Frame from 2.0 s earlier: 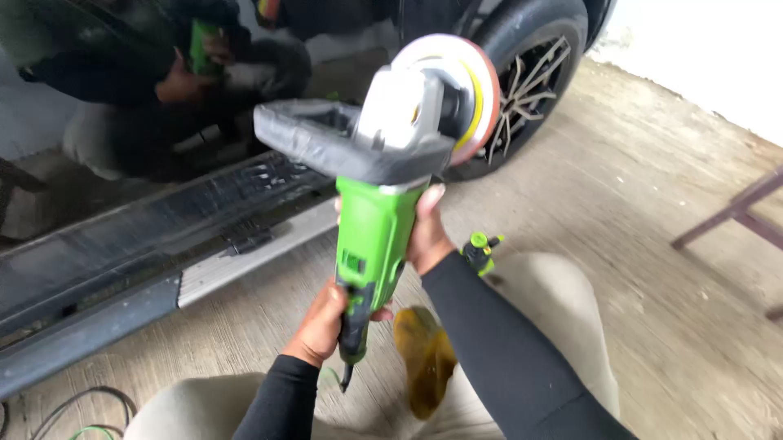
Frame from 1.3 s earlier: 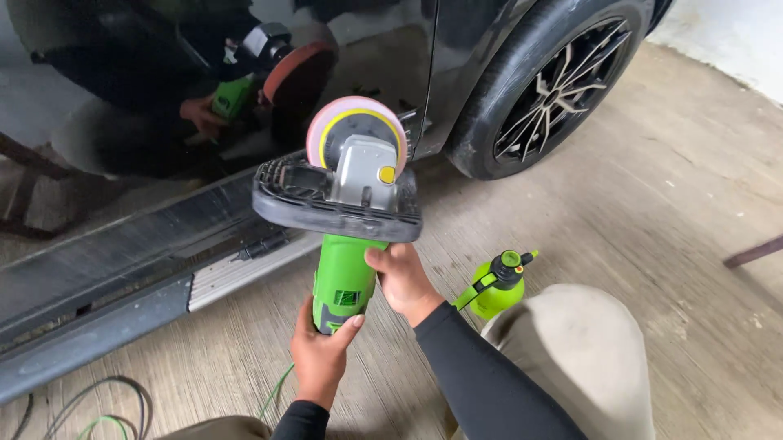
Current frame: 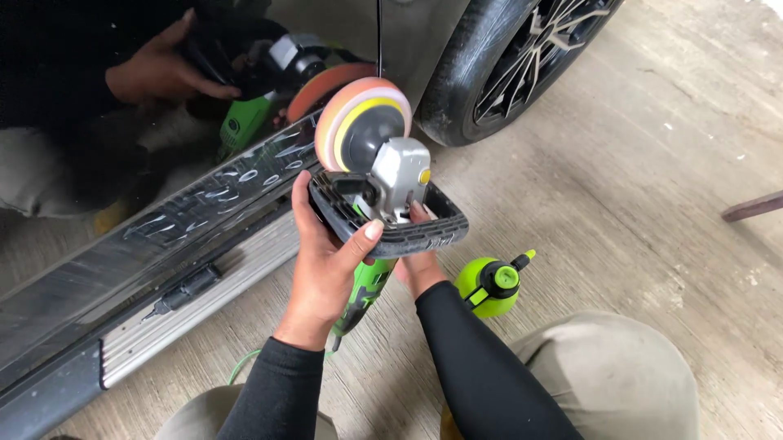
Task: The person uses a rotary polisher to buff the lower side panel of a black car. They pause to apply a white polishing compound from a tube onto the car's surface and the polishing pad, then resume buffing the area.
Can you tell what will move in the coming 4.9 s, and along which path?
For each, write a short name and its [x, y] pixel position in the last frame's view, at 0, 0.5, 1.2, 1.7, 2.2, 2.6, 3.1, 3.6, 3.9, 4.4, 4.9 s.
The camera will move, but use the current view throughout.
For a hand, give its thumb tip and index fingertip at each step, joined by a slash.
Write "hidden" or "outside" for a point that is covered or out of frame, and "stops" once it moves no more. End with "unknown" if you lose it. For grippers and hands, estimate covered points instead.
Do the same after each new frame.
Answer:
green rotary polisher with orange pad: [388, 205] [367, 212] [305, 245] [241, 283] [229, 290] [274, 267] [329, 231] [263, 273] [238, 287] [306, 247] [363, 204]
left hand: [378, 225]/[302, 173] [358, 244]/[288, 188] [278, 288]/[201, 244] [203, 355]/[112, 318] [182, 384]/[115, 329] [232, 335]/[155, 290] [296, 284]/[230, 234] [203, 361]/[159, 299] [185, 385]/[133, 327] [271, 292]/[202, 246] [328, 235]/[268, 180]
right hand: [421, 205]/[404, 196] [402, 207]/[369, 203] [336, 241]/[318, 228] [268, 269]/[266, 250] [268, 298]/[254, 271] [302, 260]/[303, 234] [350, 221]/[360, 209] [289, 289]/[282, 253] [263, 304]/[250, 273] [319, 242]/[315, 234] [388, 215]/[367, 205]

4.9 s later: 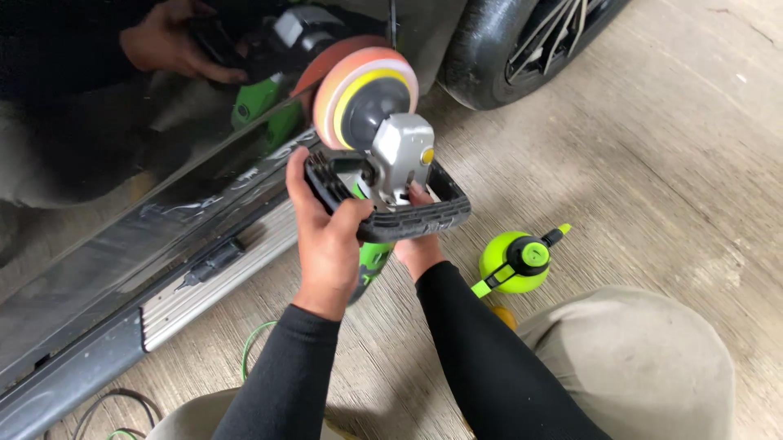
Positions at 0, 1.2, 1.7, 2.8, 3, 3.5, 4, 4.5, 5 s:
green rotary polisher with orange pad: [393, 174] [388, 187] [343, 211] [372, 214] [361, 218] [339, 217] [347, 230] [351, 228] [362, 218]
left hand: [357, 205]/[295, 149] [439, 184]/[362, 133] [347, 240]/[266, 200] [357, 256]/[365, 252] [348, 262]/[354, 256] [326, 256]/[329, 250] [345, 265]/[343, 259] [355, 263]/[359, 260] [360, 255]/[364, 251]
right hand: [420, 186]/[398, 175] [424, 245]/[418, 238] [431, 228]/[427, 227] [384, 197]/[359, 181] [368, 190]/[345, 188] [349, 187]/[325, 178] [370, 215]/[334, 192] [366, 202]/[333, 192] [378, 190]/[349, 183]

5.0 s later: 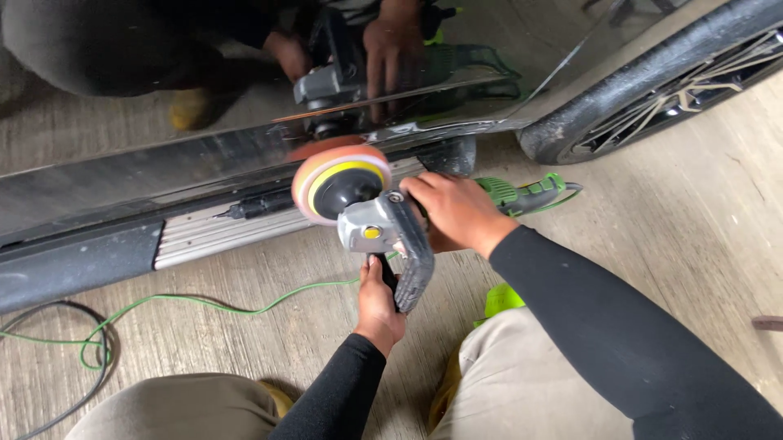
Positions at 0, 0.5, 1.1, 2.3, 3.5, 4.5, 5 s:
green rotary polisher with orange pad: [393, 220] [412, 211] [417, 214] [439, 212] [487, 196] [515, 189] [498, 193]
left hand: [374, 254]/[376, 251] [377, 247]/[381, 245] [386, 250]/[387, 247] [412, 253]/[415, 247] [444, 233]/[443, 234] [467, 226]/[464, 232] [455, 231]/[452, 234]
right hand: [425, 200]/[400, 183] [444, 193]/[427, 174] [452, 195]/[435, 178] [465, 217]/[455, 180] [519, 195]/[503, 161] [522, 210]/[541, 165] [517, 198]/[530, 172]

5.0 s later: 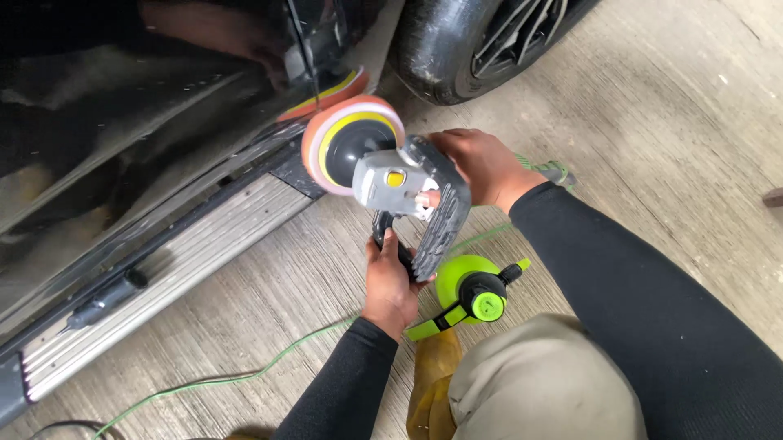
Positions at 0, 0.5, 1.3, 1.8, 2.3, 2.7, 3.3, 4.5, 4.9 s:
green rotary polisher with orange pad: [410, 180] [384, 199] [396, 205] [369, 213] [343, 229] [333, 235] [298, 255] [310, 265] [314, 262]
left hand: [384, 228]/[386, 231] [368, 248]/[371, 251] [372, 249]/[374, 250] [351, 262]/[356, 263] [336, 276]/[341, 281] [327, 284]/[334, 289] [301, 301]/[308, 302] [320, 312]/[332, 313] [321, 316]/[331, 321]
right hand: [423, 181]/[428, 152] [411, 205]/[398, 168] [419, 213]/[405, 174] [391, 227]/[382, 185] [366, 234]/[353, 199] [356, 240]/[347, 209] [323, 259]/[309, 227] [344, 261]/[328, 242] [348, 258]/[334, 243]

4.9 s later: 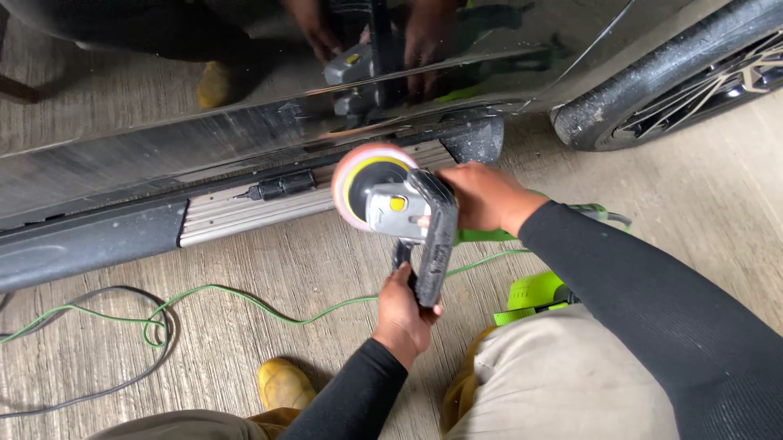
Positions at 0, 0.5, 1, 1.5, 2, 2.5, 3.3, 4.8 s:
green rotary polisher with orange pad: [417, 208] [406, 194] [409, 191] [429, 187] [439, 184] [450, 180] [478, 178] [533, 165]
left hand: [405, 260]/[411, 268] [392, 248]/[404, 261] [396, 245]/[407, 257] [413, 241]/[422, 254] [420, 238]/[430, 253] [431, 234]/[440, 248] [454, 231]/[458, 243] [492, 220]/[489, 229]
right hand: [453, 214]/[444, 196] [442, 206]/[436, 188] [447, 202]/[440, 184] [466, 198]/[462, 180] [472, 198]/[474, 178] [484, 192]/[485, 177] [508, 190]/[513, 172] [566, 173]/[568, 166]

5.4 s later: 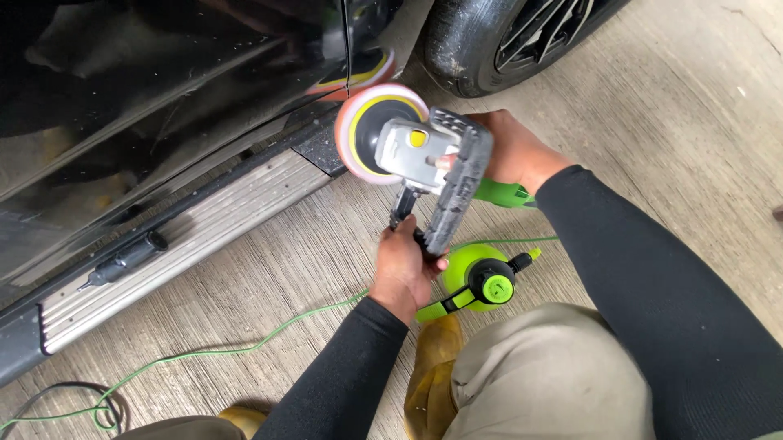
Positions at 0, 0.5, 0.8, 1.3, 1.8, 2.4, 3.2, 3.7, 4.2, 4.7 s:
green rotary polisher with orange pad: [432, 152] [449, 144] [448, 143] [450, 146] [471, 136] [356, 186] [260, 227] [315, 193] [377, 174] [321, 204]
left hand: [410, 212]/[415, 223] [418, 200]/[420, 213] [418, 198]/[419, 211] [416, 200]/[416, 211] [419, 202]/[389, 196] [330, 246]/[317, 236] [261, 286]/[259, 276] [309, 259]/[307, 251] [349, 235]/[345, 227] [310, 262]/[306, 255]
right hand: [446, 162]/[456, 152] [467, 159]/[481, 154] [457, 155]/[476, 147] [453, 163]/[473, 144] [482, 147]/[512, 117] [367, 225]/[373, 159] [277, 256]/[260, 190] [328, 201]/[311, 159] [382, 195]/[396, 140] [333, 237]/[324, 169]

